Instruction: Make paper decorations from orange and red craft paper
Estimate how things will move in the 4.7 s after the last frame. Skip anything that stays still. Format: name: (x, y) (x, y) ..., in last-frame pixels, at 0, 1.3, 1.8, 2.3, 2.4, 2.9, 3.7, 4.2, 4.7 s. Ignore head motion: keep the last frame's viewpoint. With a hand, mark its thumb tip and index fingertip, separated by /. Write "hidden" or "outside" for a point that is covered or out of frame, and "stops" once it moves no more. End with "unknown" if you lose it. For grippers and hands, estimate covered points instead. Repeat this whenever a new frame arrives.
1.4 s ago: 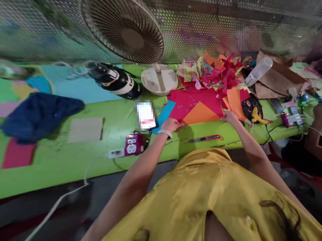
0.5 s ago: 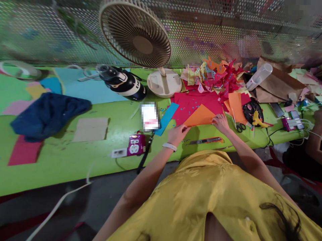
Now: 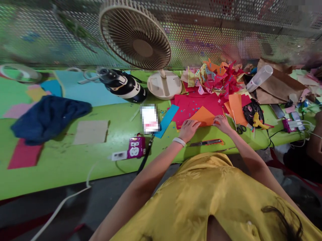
left hand: (197, 126)/(201, 123) (198, 126)/(198, 126) (185, 124)/(184, 126) (207, 134)/(206, 122) (207, 134)/(206, 121) stops
right hand: (213, 124)/(213, 124) (208, 125)/(208, 125) (209, 123)/(209, 124) (208, 123)/(209, 124) (208, 123)/(209, 124) (218, 122)/(219, 124) (223, 123)/(223, 123) (224, 122)/(225, 122) (207, 132)/(208, 121)

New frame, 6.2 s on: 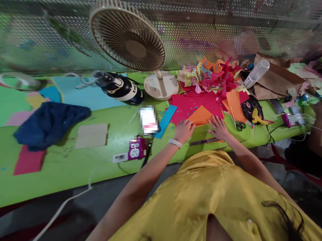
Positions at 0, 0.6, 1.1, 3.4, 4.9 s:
left hand: (195, 125)/(193, 123) (207, 124)/(200, 128) unknown

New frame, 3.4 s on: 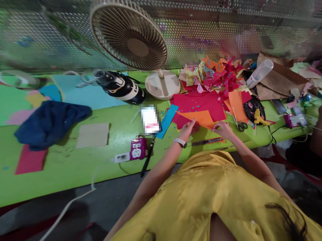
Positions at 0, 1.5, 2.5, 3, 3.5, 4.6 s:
left hand: (198, 118)/(199, 123) (203, 127)/(204, 119) (200, 125)/(200, 118) (202, 126)/(200, 114) (201, 122)/(199, 111) (205, 128)/(205, 122)
right hand: (212, 129)/(214, 130) (208, 135)/(201, 132) (204, 125)/(203, 123) (209, 131)/(199, 132) (206, 136)/(198, 134) (201, 120)/(203, 109)

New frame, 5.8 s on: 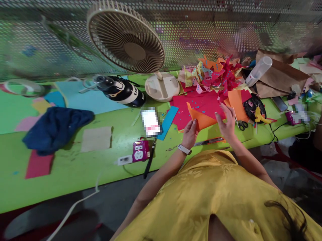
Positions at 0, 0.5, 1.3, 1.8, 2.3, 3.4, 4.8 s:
right hand: (216, 114)/(218, 105) (212, 118)/(212, 119) (214, 117)/(213, 120) (214, 119)/(213, 120) (215, 116)/(216, 124) (214, 120)/(215, 116) (214, 114)/(214, 117)

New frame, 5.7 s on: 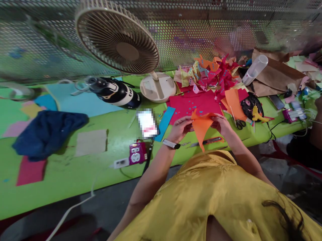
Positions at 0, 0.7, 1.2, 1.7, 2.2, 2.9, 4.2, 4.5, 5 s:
folded orange paper triangle: (201, 127) (204, 128) (203, 120) (202, 129) (204, 132) (204, 125) (205, 122) stops
left hand: (193, 121)/(193, 119) (198, 121)/(197, 115) (192, 116)/(197, 119) (198, 123)/(198, 120) (195, 121)/(199, 122) (199, 122)/(196, 115) (204, 126)/(201, 126) (205, 127)/(201, 126) (205, 128)/(202, 127)
right hand: (211, 118)/(211, 116) (214, 116)/(214, 115) (207, 120)/(209, 118) (206, 122)/(207, 120) (209, 121)/(209, 121) (205, 118)/(206, 117) (205, 118)/(206, 116) (205, 116)/(206, 115) (206, 115)/(207, 115)

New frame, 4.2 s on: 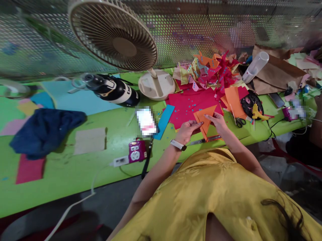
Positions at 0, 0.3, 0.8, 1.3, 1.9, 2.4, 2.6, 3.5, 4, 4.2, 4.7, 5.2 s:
folded orange paper triangle: (205, 120) (205, 119) (206, 120) (204, 122) (203, 124) (201, 126) (199, 127) (197, 131) (197, 132) (196, 133) (196, 133) (200, 132)
left hand: (204, 124)/(201, 124) (204, 125)/(201, 124) (205, 126)/(202, 125) (203, 128)/(201, 125) (201, 130)/(199, 128) (199, 132)/(196, 130) (197, 133)/(195, 129) (191, 127)/(196, 121) (190, 126)/(197, 122) (189, 121)/(197, 120) (200, 126)/(199, 129) (198, 126)/(200, 124)
right hand: (204, 116)/(206, 114) (205, 114)/(206, 113) (206, 112)/(207, 113) (208, 110)/(208, 109) (209, 109)/(209, 114) (211, 115)/(211, 116) (210, 119)/(208, 119) (207, 121)/(206, 123) (207, 122)/(206, 124) (205, 122)/(204, 125) (204, 125)/(204, 127) (210, 124)/(209, 126)

